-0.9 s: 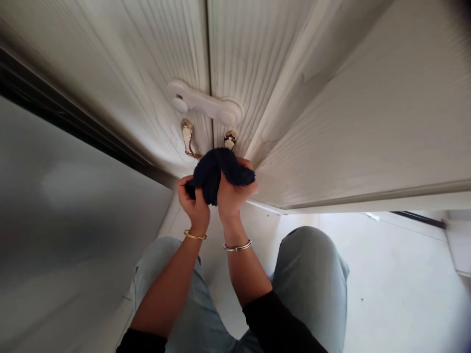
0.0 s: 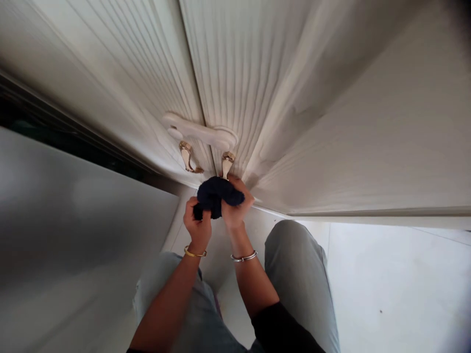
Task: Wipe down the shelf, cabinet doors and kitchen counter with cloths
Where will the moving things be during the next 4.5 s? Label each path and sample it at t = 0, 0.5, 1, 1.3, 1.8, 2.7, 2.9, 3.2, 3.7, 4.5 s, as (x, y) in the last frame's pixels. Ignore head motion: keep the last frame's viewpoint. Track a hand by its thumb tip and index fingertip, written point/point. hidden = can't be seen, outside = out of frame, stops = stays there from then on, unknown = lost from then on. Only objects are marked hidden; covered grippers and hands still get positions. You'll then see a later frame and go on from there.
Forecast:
dark navy cloth: (216, 194) (212, 189) (250, 219) (245, 216) (257, 206) (255, 200) (257, 202) (255, 215) (249, 204) (255, 206)
left hand: (208, 204)/(203, 203) (190, 192)/(185, 189) (215, 196)/(219, 189) (223, 180)/(213, 176) (225, 160)/(217, 167) (222, 157)/(226, 175) (223, 152)/(223, 175) (221, 171)/(227, 181) (222, 154)/(229, 171) (219, 154)/(226, 172)
right hand: (225, 189)/(219, 180) (229, 193)/(226, 179) (269, 223)/(269, 219) (257, 228)/(261, 221) (264, 220)/(267, 208) (264, 216)/(265, 208) (263, 220)/(264, 209) (259, 226)/(260, 216) (251, 226)/(254, 211) (258, 231)/(257, 217)

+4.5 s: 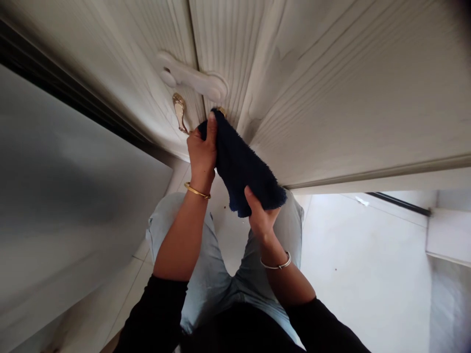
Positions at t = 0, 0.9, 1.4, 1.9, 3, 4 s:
dark navy cloth: (241, 166) (243, 167) (241, 172) (238, 170) (231, 178) (230, 181)
left hand: (211, 110)/(217, 133) (219, 113)/(215, 137) (214, 121)/(218, 134) (214, 114)/(217, 135) (218, 149)/(219, 138) (221, 152)/(220, 146)
right hand: (241, 185)/(243, 177) (245, 188)/(246, 182) (240, 189)/(242, 185) (236, 189)/(239, 184) (225, 189)/(229, 185) (225, 190)/(230, 191)

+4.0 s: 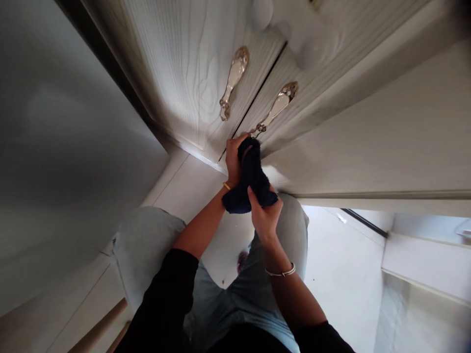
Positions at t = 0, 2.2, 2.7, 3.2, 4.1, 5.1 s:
dark navy cloth: (252, 178) (254, 174) (263, 176) (266, 176) (256, 155) (261, 157)
right hand: (248, 188)/(250, 189) (251, 198)/(256, 198) (263, 197)/(267, 196) (267, 200)/(271, 199) (265, 152)/(270, 148) (274, 129)/(270, 143)

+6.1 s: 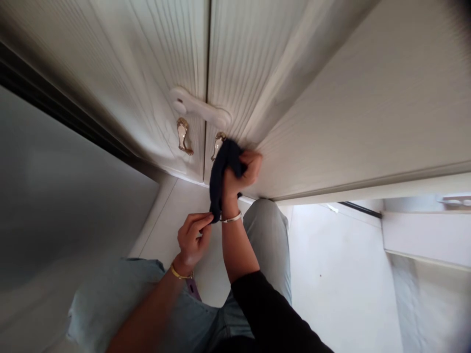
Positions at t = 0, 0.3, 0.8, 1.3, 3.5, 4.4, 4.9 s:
dark navy cloth: (221, 167) (220, 176) (221, 174) (233, 134) (239, 177) (233, 176) (234, 162)
right hand: (240, 155)/(235, 160) (238, 158)/(237, 163) (242, 158)/(239, 164) (257, 137)/(248, 146) (240, 184)/(227, 167) (237, 182)/(222, 169) (239, 167)/(240, 141)

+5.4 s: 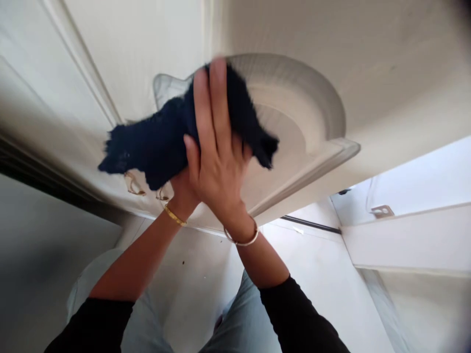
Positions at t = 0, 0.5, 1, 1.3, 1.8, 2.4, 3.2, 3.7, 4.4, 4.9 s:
dark navy cloth: (188, 126) (225, 210) (251, 202) (236, 207) (232, 201) (238, 187) (287, 145) (218, 172) (199, 213) (205, 198)
left hand: (207, 172)/(202, 165) (202, 217)/(199, 205) (230, 228)/(224, 215) (211, 221)/(206, 211) (224, 218)/(217, 191) (224, 225)/(218, 190) (256, 180)/(251, 154) (211, 186)/(206, 169) (198, 220)/(198, 204) (205, 201)/(201, 194)
right hand: (193, 156)/(200, 107) (236, 216)/(244, 200) (235, 205)/(241, 188) (233, 208)/(240, 192) (226, 203)/(231, 180) (225, 201)/(237, 178) (287, 164)/(296, 136) (209, 186)/(210, 161) (202, 220)/(194, 208) (197, 205)/(193, 189)

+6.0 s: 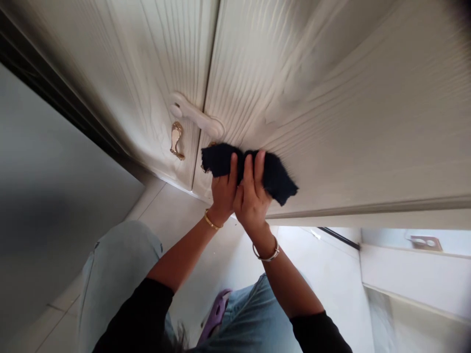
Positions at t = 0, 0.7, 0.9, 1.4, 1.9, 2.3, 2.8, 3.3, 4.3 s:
dark navy cloth: (249, 169) (246, 180) (251, 175) (242, 191) (290, 155) (228, 203) (254, 174) (215, 200) (238, 214)
left hand: (240, 180)/(232, 159) (243, 189)/(237, 168) (243, 186)/(240, 167) (238, 199)/(232, 179) (263, 180)/(257, 161) (225, 206)/(217, 194) (247, 184)/(244, 168) (221, 204)/(211, 196) (238, 224)/(238, 218)
right hand: (240, 188)/(246, 163) (242, 194)/(248, 172) (243, 191)/(259, 167) (243, 197)/(249, 178) (265, 168)/(282, 133) (230, 213)/(226, 201) (238, 193)/(241, 167) (215, 208)/(207, 198) (239, 228)/(234, 217)

